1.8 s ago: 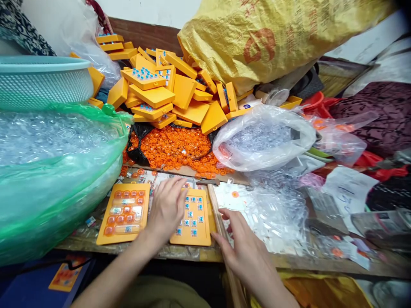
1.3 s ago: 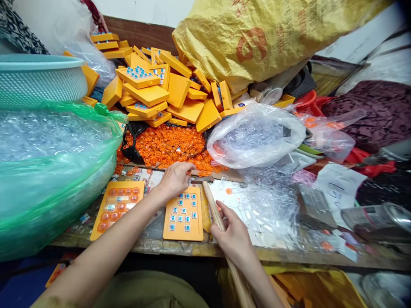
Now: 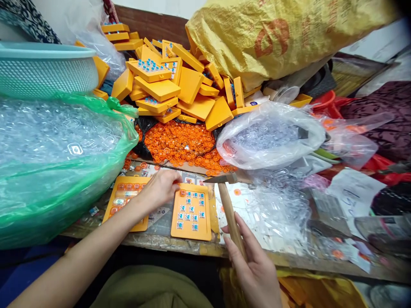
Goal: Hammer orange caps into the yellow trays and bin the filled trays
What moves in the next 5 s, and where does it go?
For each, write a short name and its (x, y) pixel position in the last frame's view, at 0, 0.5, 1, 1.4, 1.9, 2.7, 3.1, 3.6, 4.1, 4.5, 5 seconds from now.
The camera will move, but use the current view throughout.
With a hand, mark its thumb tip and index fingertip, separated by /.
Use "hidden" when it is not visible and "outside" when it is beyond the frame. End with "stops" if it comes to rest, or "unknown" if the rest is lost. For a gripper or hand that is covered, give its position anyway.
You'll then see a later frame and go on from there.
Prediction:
yellow plastic tray: (191, 211) (191, 211) (191, 211) (191, 211) (191, 211) (191, 211) (191, 211) (197, 212) (200, 212) stops
wooden-handled hammer: (232, 224) (221, 228) (217, 227) (228, 228) (218, 229) (217, 229) (216, 228) (242, 211) (241, 218) (241, 229) (244, 232)
orange cap: hidden hidden hidden hidden hidden hidden hidden (225, 209) (219, 213) (213, 217) (201, 195)
left hand: (178, 182)/(181, 182) (168, 189)/(173, 194) (187, 193)/(196, 176) (187, 194)/(191, 178) (187, 195)/(195, 176) (184, 196)/(192, 171) (186, 194)/(192, 170) (187, 201)/(178, 176) (213, 228)/(231, 210) (209, 218)/(221, 192) (200, 197)/(203, 171)
right hand: (230, 237)/(232, 215) (223, 247)/(220, 221) (223, 248)/(219, 221) (228, 245)/(227, 219) (221, 247)/(218, 222) (225, 251)/(219, 224) (222, 248)/(217, 221) (229, 214)/(240, 194) (220, 214)/(223, 194) (221, 220)/(224, 203) (239, 248)/(236, 220)

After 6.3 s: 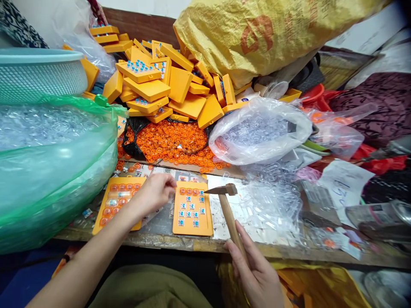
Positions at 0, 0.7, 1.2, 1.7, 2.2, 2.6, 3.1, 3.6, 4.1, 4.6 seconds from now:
wooden-handled hammer: (232, 229) (228, 239) (223, 240) (234, 234) (225, 248) (214, 248) (242, 237) (235, 241) (225, 251) (241, 241)
left hand: (172, 188)/(175, 190) (192, 206)/(196, 193) (190, 209)/(193, 193) (180, 166)/(184, 167) (180, 214)/(186, 206) (177, 214)/(184, 200) (185, 164)/(189, 159) (184, 182)/(190, 175) (187, 213)/(191, 192) (186, 187)/(189, 179)
right hand: (231, 245)/(233, 223) (228, 257)/(231, 231) (226, 259)/(220, 230) (233, 248)/(234, 226) (227, 267)/(225, 242) (221, 267)/(215, 240) (237, 250)/(241, 231) (233, 257)/(234, 236) (230, 272)/(227, 246) (236, 261)/(239, 236)

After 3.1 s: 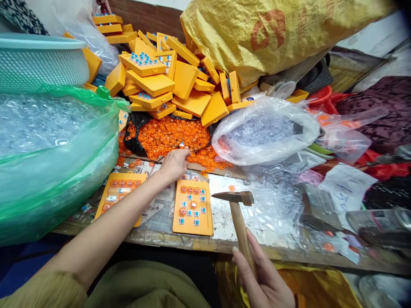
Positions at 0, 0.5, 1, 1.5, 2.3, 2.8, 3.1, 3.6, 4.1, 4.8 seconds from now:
wooden-handled hammer: (243, 238) (236, 242) (226, 252) (242, 242) (241, 238) (241, 234) (244, 233) (249, 229) (243, 230) (239, 225)
left hand: (187, 162)/(191, 157) (186, 180)/(192, 174) (188, 212)/(193, 191) (188, 185)/(191, 178) (197, 182)/(204, 170) (203, 198)/(211, 178) (202, 198)/(211, 180) (197, 168)/(201, 169) (203, 177)/(208, 169) (195, 175)/(200, 168)
right hand: (238, 252)/(242, 232) (233, 258)/(234, 236) (230, 272)/(229, 247) (236, 262)/(240, 238) (237, 253)/(240, 232) (240, 250)/(242, 226) (241, 248)/(240, 225) (245, 243)/(252, 224) (237, 241)/(241, 222) (236, 236)/(236, 215)

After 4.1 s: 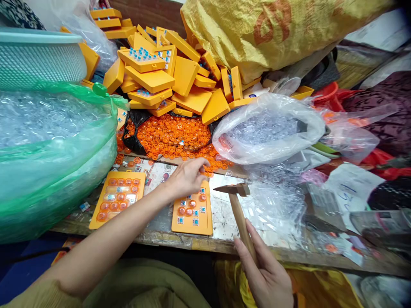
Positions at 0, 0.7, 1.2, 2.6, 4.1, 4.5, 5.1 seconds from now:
wooden-handled hammer: (243, 229) (238, 224) (240, 225) (221, 258) hidden (250, 238) (238, 250)
left hand: (203, 176)/(208, 168) (195, 173)/(200, 166) (188, 168)/(192, 170) (179, 223)/(185, 208) (199, 170)/(205, 171) (196, 166)/(198, 168) (194, 210)/(206, 194)
right hand: (236, 241)/(240, 221) (236, 235)/(236, 214) (235, 240)/(240, 219) (221, 277)/(218, 249) unknown

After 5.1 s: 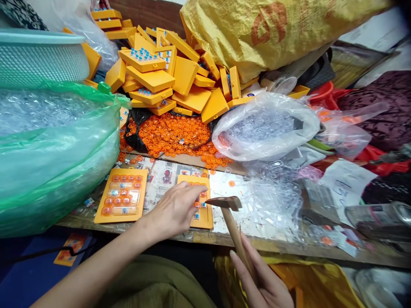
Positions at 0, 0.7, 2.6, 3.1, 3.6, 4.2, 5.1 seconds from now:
wooden-handled hammer: (238, 241) (226, 243) (227, 262) stops
left hand: (195, 205)/(207, 190) (191, 209)/(202, 189) (202, 207)/(183, 176) (193, 187)/(193, 177) (191, 199)/(189, 183) (189, 200)/(184, 182) (188, 209)/(180, 181)
right hand: (236, 260)/(238, 235) (232, 265)/(229, 237) (217, 189)/(217, 186) (205, 190)/(205, 189) (202, 198)/(223, 189) (200, 198)/(219, 189) (232, 184)/(225, 175)

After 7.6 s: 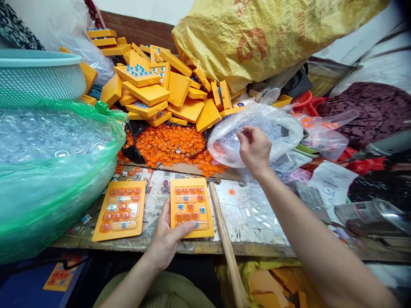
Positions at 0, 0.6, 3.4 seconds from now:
left hand: (195, 221)/(181, 195) (194, 221)/(177, 196) (164, 202)/(169, 192)
right hand: (236, 140)/(234, 134) (212, 218)/(215, 213) (149, 153)/(140, 152)

